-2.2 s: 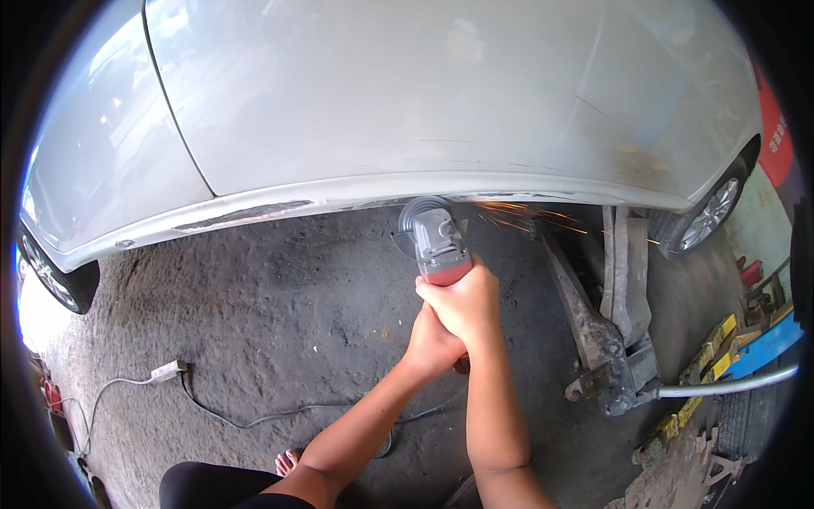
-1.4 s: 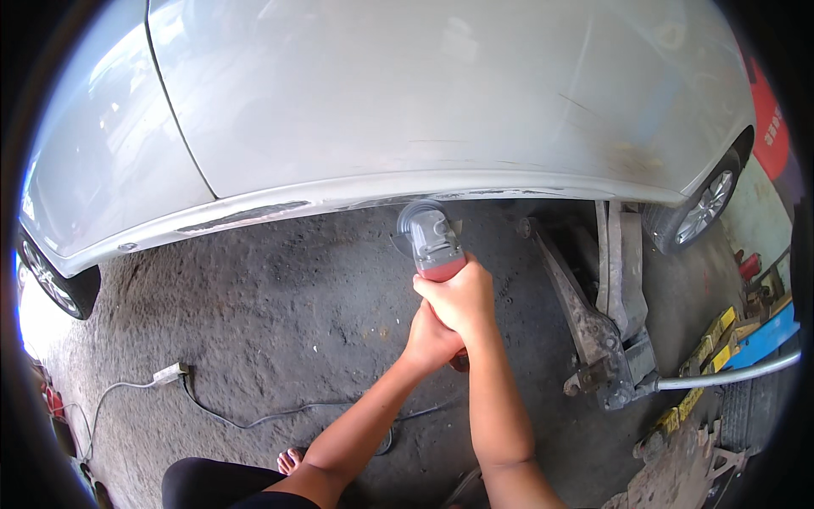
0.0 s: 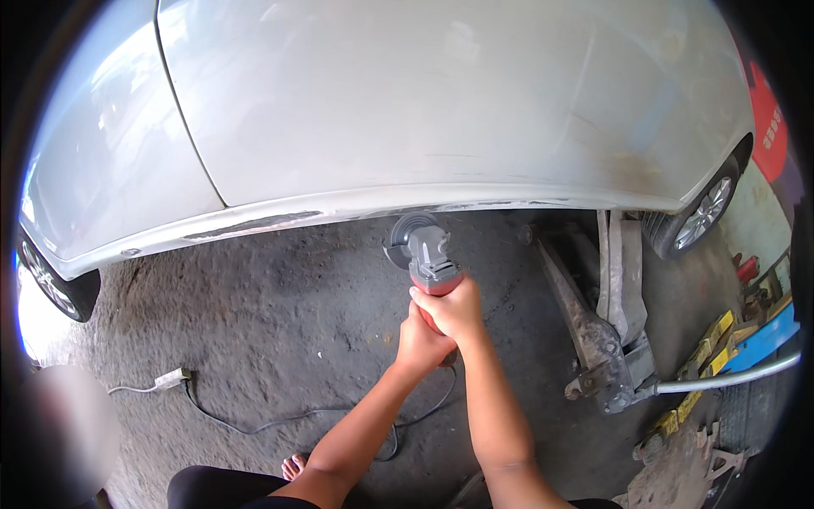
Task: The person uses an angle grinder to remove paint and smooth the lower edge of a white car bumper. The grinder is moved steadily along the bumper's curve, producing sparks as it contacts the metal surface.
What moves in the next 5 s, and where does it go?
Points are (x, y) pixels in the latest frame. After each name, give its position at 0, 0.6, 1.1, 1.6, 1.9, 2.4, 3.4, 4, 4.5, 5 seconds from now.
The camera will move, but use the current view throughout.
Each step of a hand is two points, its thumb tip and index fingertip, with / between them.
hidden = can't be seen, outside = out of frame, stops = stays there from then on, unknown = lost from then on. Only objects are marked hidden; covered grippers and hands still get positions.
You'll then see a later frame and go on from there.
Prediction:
red and gray angle grinder: (435, 276) (425, 282) (442, 277) (444, 272) (437, 276) (440, 271) (440, 273) (441, 270) (457, 266) (451, 269)
left hand: (467, 326)/(430, 296) (456, 322)/(428, 294) (473, 322)/(457, 299) (478, 323)/(461, 296) (480, 323)/(460, 295) (485, 324)/(463, 292) (486, 325)/(465, 289) (487, 323)/(465, 291) (497, 326)/(469, 287) (493, 328)/(469, 290)
right hand: (412, 288)/(431, 274) (406, 296)/(425, 277) (419, 287)/(445, 269) (422, 285)/(447, 268) (419, 288)/(445, 270) (423, 288)/(449, 271) (422, 289)/(450, 270) (424, 289)/(452, 271) (435, 283)/(460, 267) (432, 287)/(458, 270)

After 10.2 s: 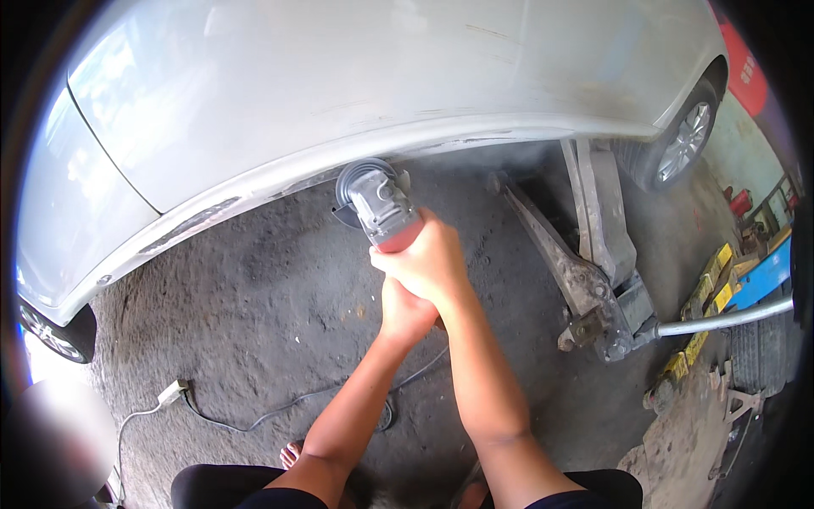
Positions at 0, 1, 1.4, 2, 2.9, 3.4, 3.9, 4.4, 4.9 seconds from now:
red and gray angle grinder: (394, 229) (386, 225) (404, 223) (378, 239) (385, 235) (401, 229) (347, 248) (374, 257) (396, 241)
left hand: (453, 278)/(431, 248) (447, 274)/(417, 243) (453, 278)/(424, 245) (416, 283)/(387, 254) (416, 279)/(385, 254) (438, 281)/(413, 248) (384, 293)/(377, 272) (423, 319)/(411, 292) (428, 315)/(417, 280)
right hand: (377, 250)/(402, 226) (374, 246)/(397, 227) (385, 242)/(410, 227) (355, 252)/(376, 234) (360, 248)/(382, 231) (381, 245)/(405, 231) (344, 277)/(364, 253) (365, 283)/(383, 268) (379, 261)/(403, 255)

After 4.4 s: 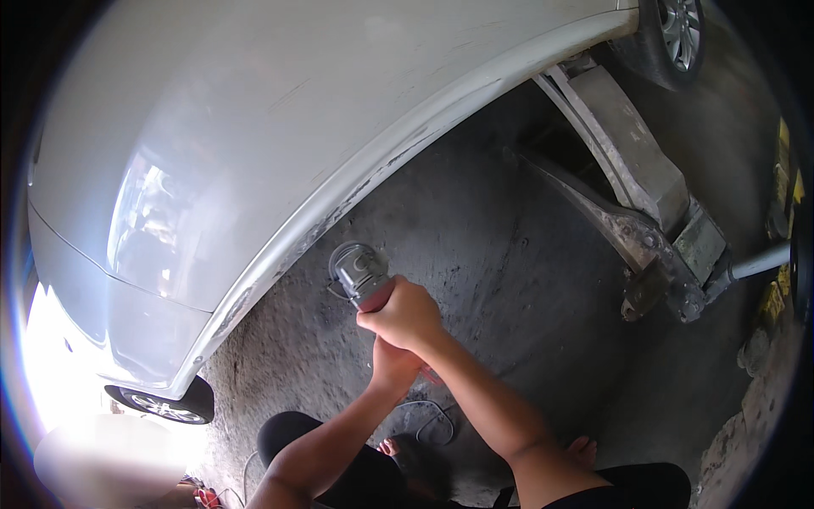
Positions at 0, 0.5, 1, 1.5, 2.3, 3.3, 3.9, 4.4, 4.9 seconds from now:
red and gray angle grinder: (370, 291) (386, 271) (355, 319) (339, 317) (357, 299) (384, 279) (377, 262) stops
left hand: (431, 334)/(419, 310) (434, 329)/(423, 296) (410, 367)/(398, 337) (384, 351)/(375, 328) (406, 345)/(395, 314) (426, 333)/(402, 300) (424, 317)/(402, 284) stops
right hand: (363, 317)/(386, 296) (369, 296)/(398, 280) (353, 340)/(380, 321) (336, 336)/(360, 318) (351, 321)/(378, 306) (359, 296)/(386, 283) (353, 281)/(381, 267) stops

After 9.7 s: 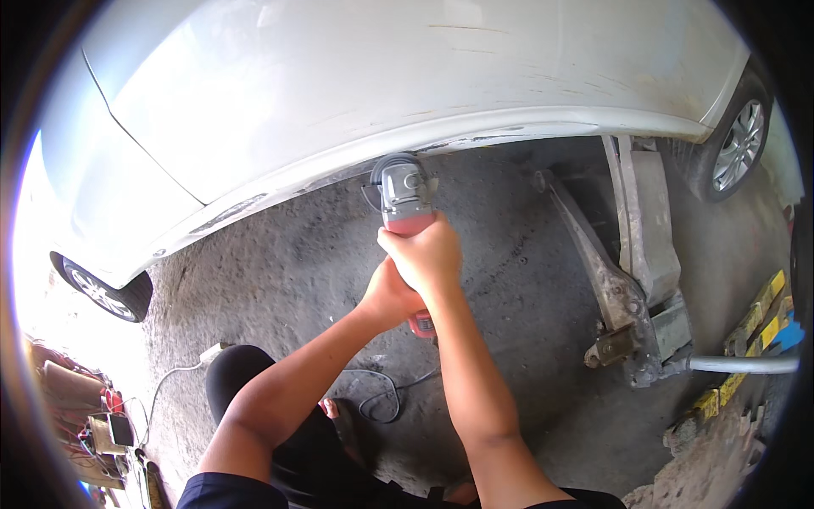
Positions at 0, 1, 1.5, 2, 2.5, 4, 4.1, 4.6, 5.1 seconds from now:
left hand: (446, 289)/(433, 253) (447, 292)/(432, 252) (442, 291)/(428, 254) (446, 291)/(427, 254) (442, 292)/(426, 257) (461, 290)/(445, 250) (459, 288)/(443, 251) (456, 283)/(445, 248) (468, 283)/(456, 255)

